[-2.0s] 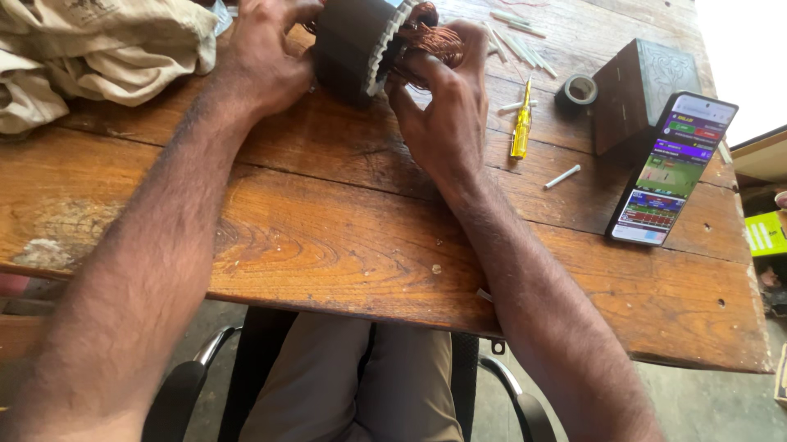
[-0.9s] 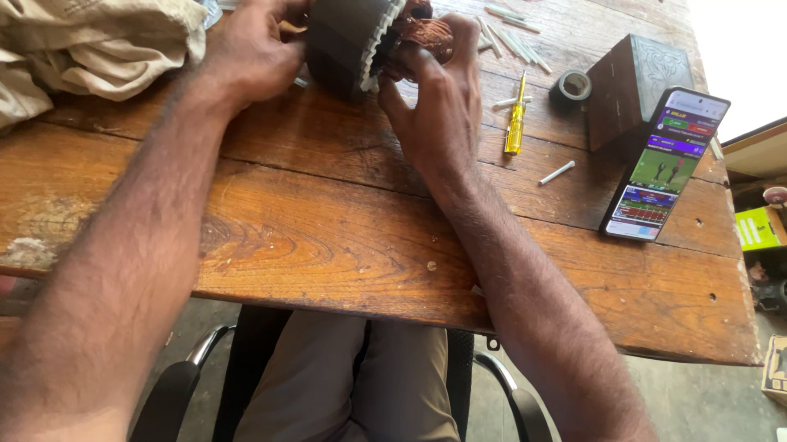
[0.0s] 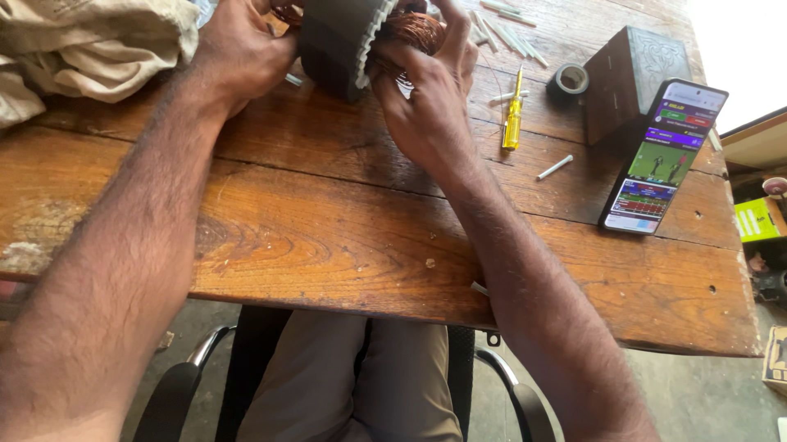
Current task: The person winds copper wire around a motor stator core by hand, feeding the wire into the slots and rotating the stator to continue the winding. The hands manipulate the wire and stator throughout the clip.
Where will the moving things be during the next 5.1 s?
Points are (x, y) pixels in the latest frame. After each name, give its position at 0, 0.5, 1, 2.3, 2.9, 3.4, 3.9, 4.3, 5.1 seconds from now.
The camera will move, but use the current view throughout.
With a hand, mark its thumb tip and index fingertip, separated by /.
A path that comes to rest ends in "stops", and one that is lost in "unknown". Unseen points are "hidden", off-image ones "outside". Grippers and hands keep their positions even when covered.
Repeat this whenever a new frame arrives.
left hand: (301, 35)/(312, 14) (304, 31)/(305, 25) (275, 55)/(302, 7) unknown
right hand: (379, 80)/(374, 59) (380, 90)/(390, 57) (400, 82)/(393, 62) (383, 61)/(388, 47) (389, 62)/(409, 39) (389, 58)/(430, 57) (386, 62)/(420, 72) (387, 97)/(402, 82) (388, 88)/(397, 58)

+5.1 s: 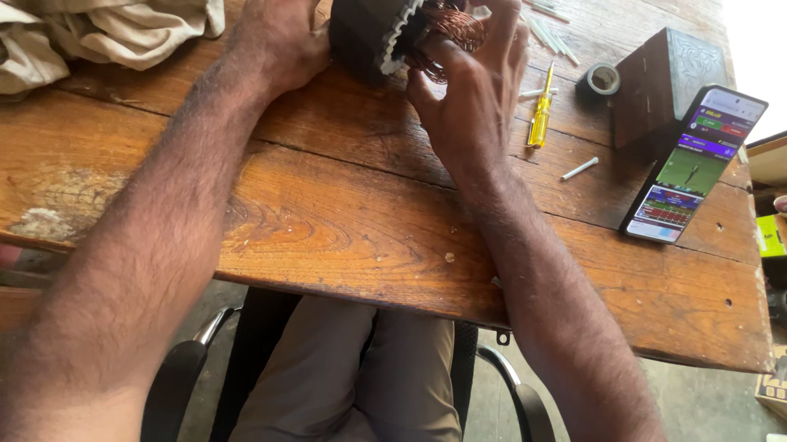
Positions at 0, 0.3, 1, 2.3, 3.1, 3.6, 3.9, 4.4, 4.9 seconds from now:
dark motor stator with copper windings: (378, 33) (379, 31) (381, 26) (367, 27) (356, 40) (366, 26) stops
left hand: (324, 33)/(333, 15) (324, 41)/outside (323, 48)/outside (301, 33)/outside (318, 29)/(312, 23) (308, 44)/outside (305, 36)/outside (310, 36)/outside (317, 36)/outside
right hand: (411, 76)/(422, 45) (412, 76)/(429, 42) (407, 79)/(431, 45) (240, 287)/(239, 281) (399, 74)/(419, 55) (403, 72)/(419, 38) (402, 73)/(423, 41) (404, 72)/(414, 30) (402, 65)/(417, 40)

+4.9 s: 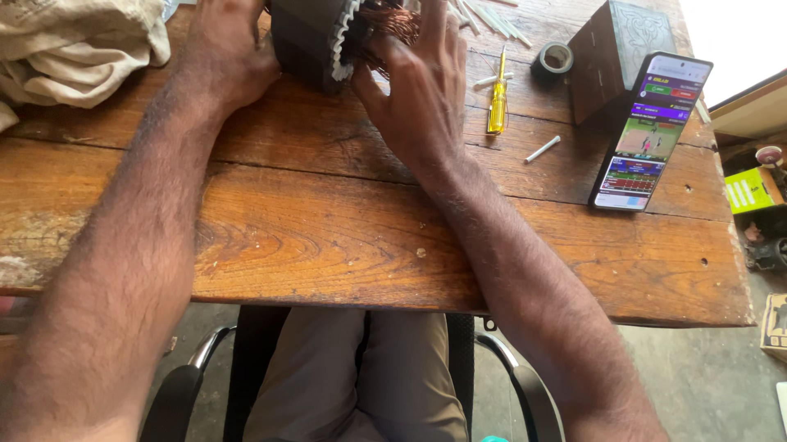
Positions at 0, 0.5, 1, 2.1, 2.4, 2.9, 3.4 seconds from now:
right hand: (363, 68)/(374, 42) (363, 73)/(374, 42) (364, 71)/(372, 43) (364, 75)/(372, 43) (354, 80)/(375, 40) (350, 80)/(370, 37) (349, 85)/(376, 32)

